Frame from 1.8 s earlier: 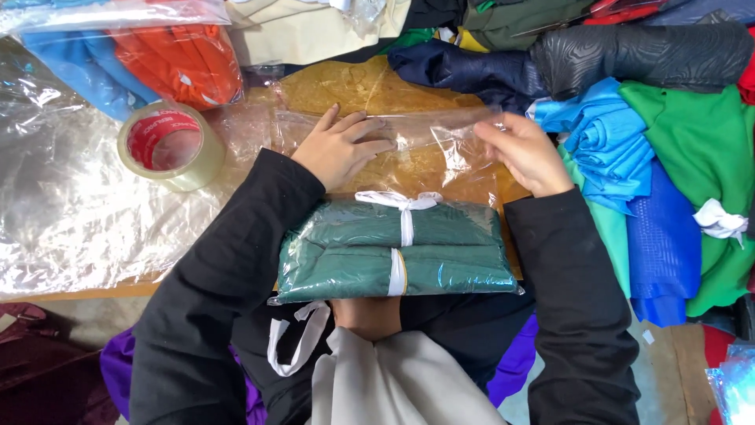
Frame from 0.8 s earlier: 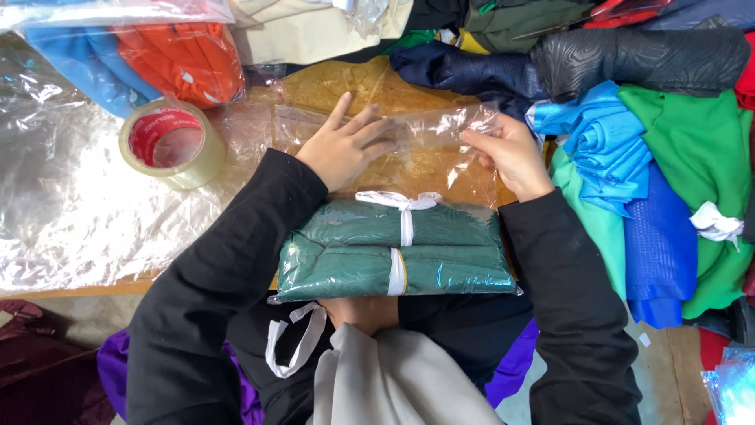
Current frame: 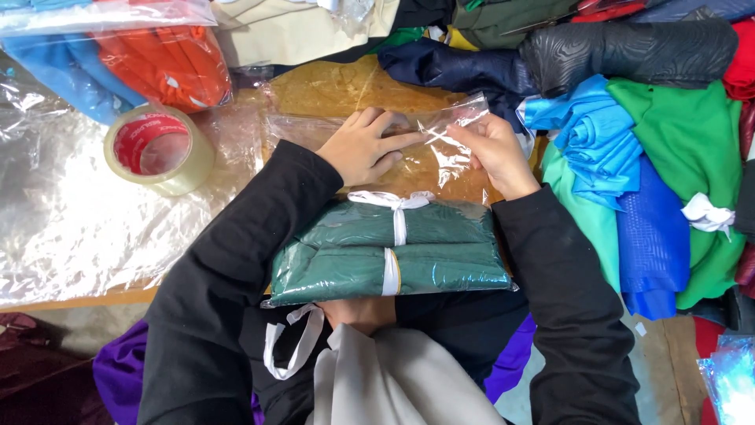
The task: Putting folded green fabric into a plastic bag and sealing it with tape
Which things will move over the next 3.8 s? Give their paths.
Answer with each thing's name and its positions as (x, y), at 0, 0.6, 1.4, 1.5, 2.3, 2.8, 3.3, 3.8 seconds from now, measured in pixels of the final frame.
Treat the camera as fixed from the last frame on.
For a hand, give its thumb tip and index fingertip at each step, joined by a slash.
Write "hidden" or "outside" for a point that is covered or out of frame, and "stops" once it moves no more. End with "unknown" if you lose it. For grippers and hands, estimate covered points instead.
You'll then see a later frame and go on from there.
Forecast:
left hand: (400, 154)/(417, 136) (400, 157)/(423, 145) (392, 137)/(406, 127) (395, 139)/(405, 121) (396, 145)/(405, 128) (396, 146)/(401, 125) (397, 151)/(413, 151) (393, 150)/(413, 154)
right hand: (448, 123)/(460, 126) (433, 131)/(445, 132) (437, 155)/(412, 143) (436, 166)/(410, 142) (444, 187)/(418, 136) (443, 178)/(439, 175) (449, 182)/(439, 175) (462, 184)/(456, 166)

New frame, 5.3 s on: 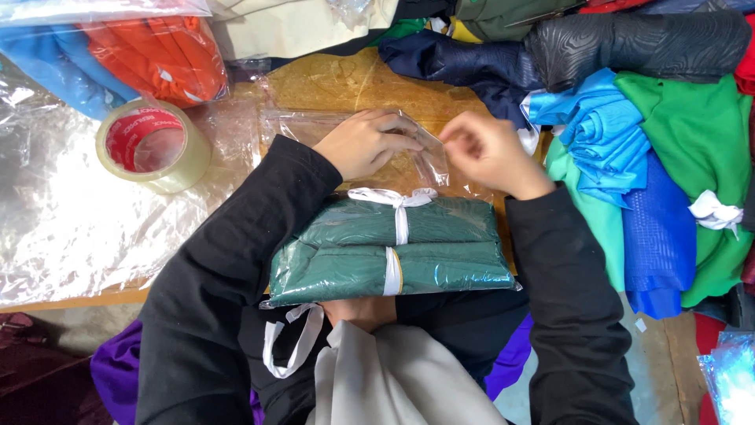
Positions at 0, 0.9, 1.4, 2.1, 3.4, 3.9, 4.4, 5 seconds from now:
clear plastic bag with folded green fabric: (392, 226) (391, 226) (390, 226) (391, 226) (392, 228) (395, 225) (407, 228) (412, 228)
left hand: (397, 146)/(417, 149) (401, 144)/(395, 130) (403, 142)/(403, 126) (403, 145)/(401, 102) (410, 156)/(409, 123) (413, 171)/(406, 127) (415, 173)/(410, 120) (417, 170)/(409, 120)
right hand: (447, 149)/(437, 138) (427, 168)/(420, 149) (424, 168)/(417, 144) (424, 172)/(412, 129) (415, 181)/(413, 131) (411, 168)/(417, 142) (156, 123)/(162, 100) (162, 125)/(162, 131)

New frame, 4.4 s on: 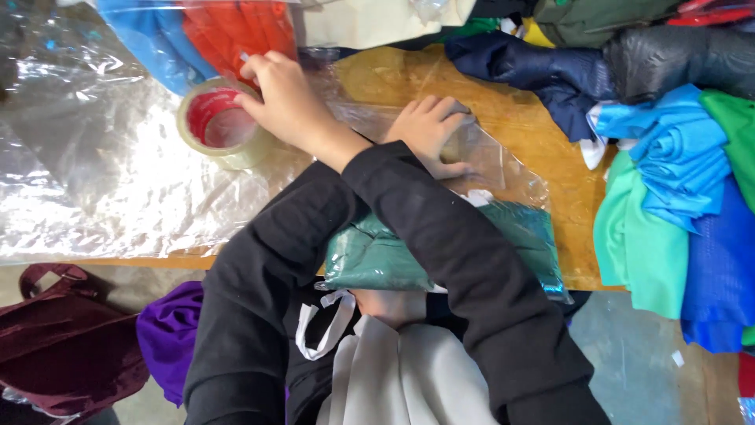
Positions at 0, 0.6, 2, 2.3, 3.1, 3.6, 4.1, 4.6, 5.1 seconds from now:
left hand: (469, 170)/(471, 116) (473, 167)/(471, 115) (466, 145)/(467, 118) (462, 155)/(466, 119) (461, 155)/(467, 119) (462, 155)/(467, 120) (459, 154)/(466, 118) (463, 151)/(467, 117) (470, 162)/(468, 116)
right hand: (232, 97)/(240, 75) (239, 98)/(238, 105) (487, 145)/(484, 144) (478, 159)/(477, 159) (473, 170)/(473, 166) (472, 175)/(484, 155) (495, 183)/(480, 190) (497, 171)/(478, 169) (492, 164)/(476, 156)

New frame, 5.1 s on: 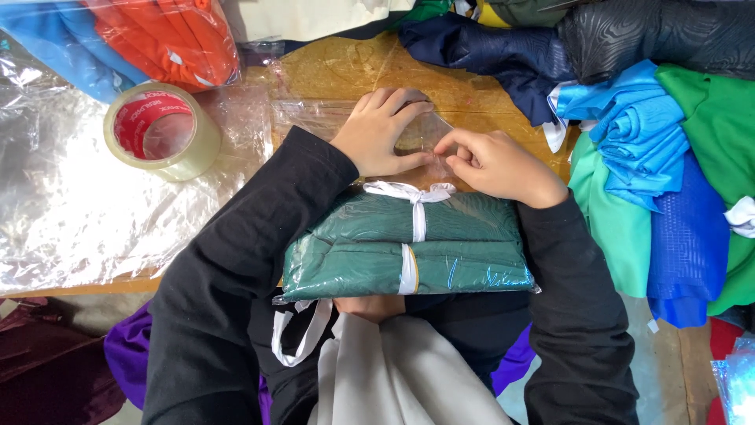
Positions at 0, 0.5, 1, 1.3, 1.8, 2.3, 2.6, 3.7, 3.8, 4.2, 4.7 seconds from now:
left hand: (432, 159)/(427, 110) (430, 151)/(426, 110) (428, 153)/(426, 110) (420, 138)/(425, 110) (401, 105)/(416, 87) (336, 120)/(294, 98) (330, 118)/(303, 98) (320, 108)/(314, 95) (319, 107)/(311, 95) (315, 112)/(309, 93) (303, 113)/(312, 95)
right hand: (453, 160)/(437, 152) (450, 167)/(439, 168) (445, 175)/(435, 162) (446, 171)/(427, 148) (461, 134)/(444, 131) (434, 135)/(426, 132) (411, 123)/(405, 101) (315, 152)/(303, 165) (314, 149)/(303, 152) (368, 117)/(361, 124) (365, 125)/(356, 129)

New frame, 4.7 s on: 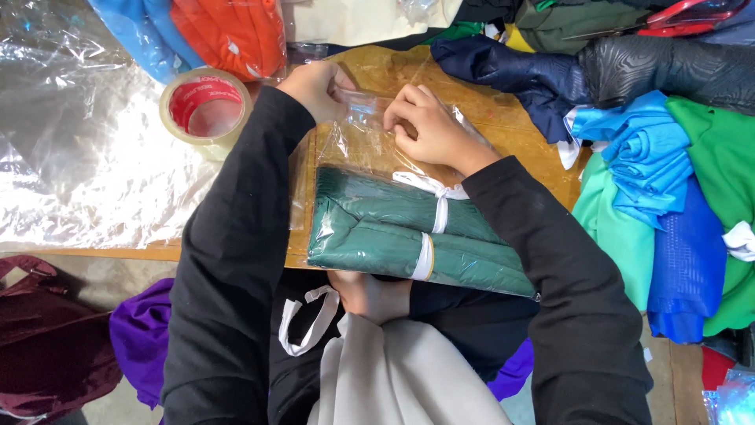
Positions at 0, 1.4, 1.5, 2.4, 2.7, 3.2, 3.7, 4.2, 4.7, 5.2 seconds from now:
left hand: (340, 111)/(350, 95) (404, 171)/(406, 116) (401, 165)/(407, 117) (353, 128)/(346, 110) (361, 151)/(338, 77) (348, 154)/(353, 99) (364, 152)/(386, 102) (365, 149)/(402, 112) (380, 132)/(399, 104) (354, 152)/(399, 132)
right hand: (398, 126)/(390, 129) (400, 113)/(401, 109) (402, 111)/(402, 109) (394, 129)/(378, 136) (399, 118)/(385, 123) (411, 110)/(396, 115) (410, 107)/(405, 100) (412, 100)/(405, 94) (406, 104)/(395, 104) (408, 93)/(395, 93)

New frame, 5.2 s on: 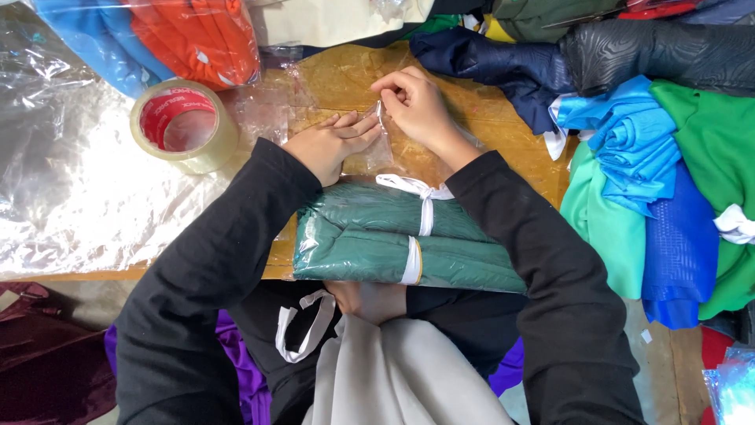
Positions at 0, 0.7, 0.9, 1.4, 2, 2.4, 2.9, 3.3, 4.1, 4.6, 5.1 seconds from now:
left hand: (336, 153)/(380, 130) (371, 148)/(371, 148) (368, 161)/(370, 165) (332, 166)/(376, 163) (368, 155)/(362, 153) (322, 159)/(340, 142) (302, 163)/(318, 165) (365, 132)/(361, 125) (373, 161)/(385, 116) (372, 165)/(379, 117) (380, 173)/(380, 118)
right hand: (386, 90)/(372, 90) (390, 108)/(374, 107) (379, 101)/(375, 104) (380, 107)/(376, 106) (381, 111)/(372, 105) (382, 112)/(373, 108) (382, 112)/(372, 108) (384, 110)/(372, 105) (391, 79)/(386, 61) (382, 153)/(376, 103) (356, 111)/(345, 97)

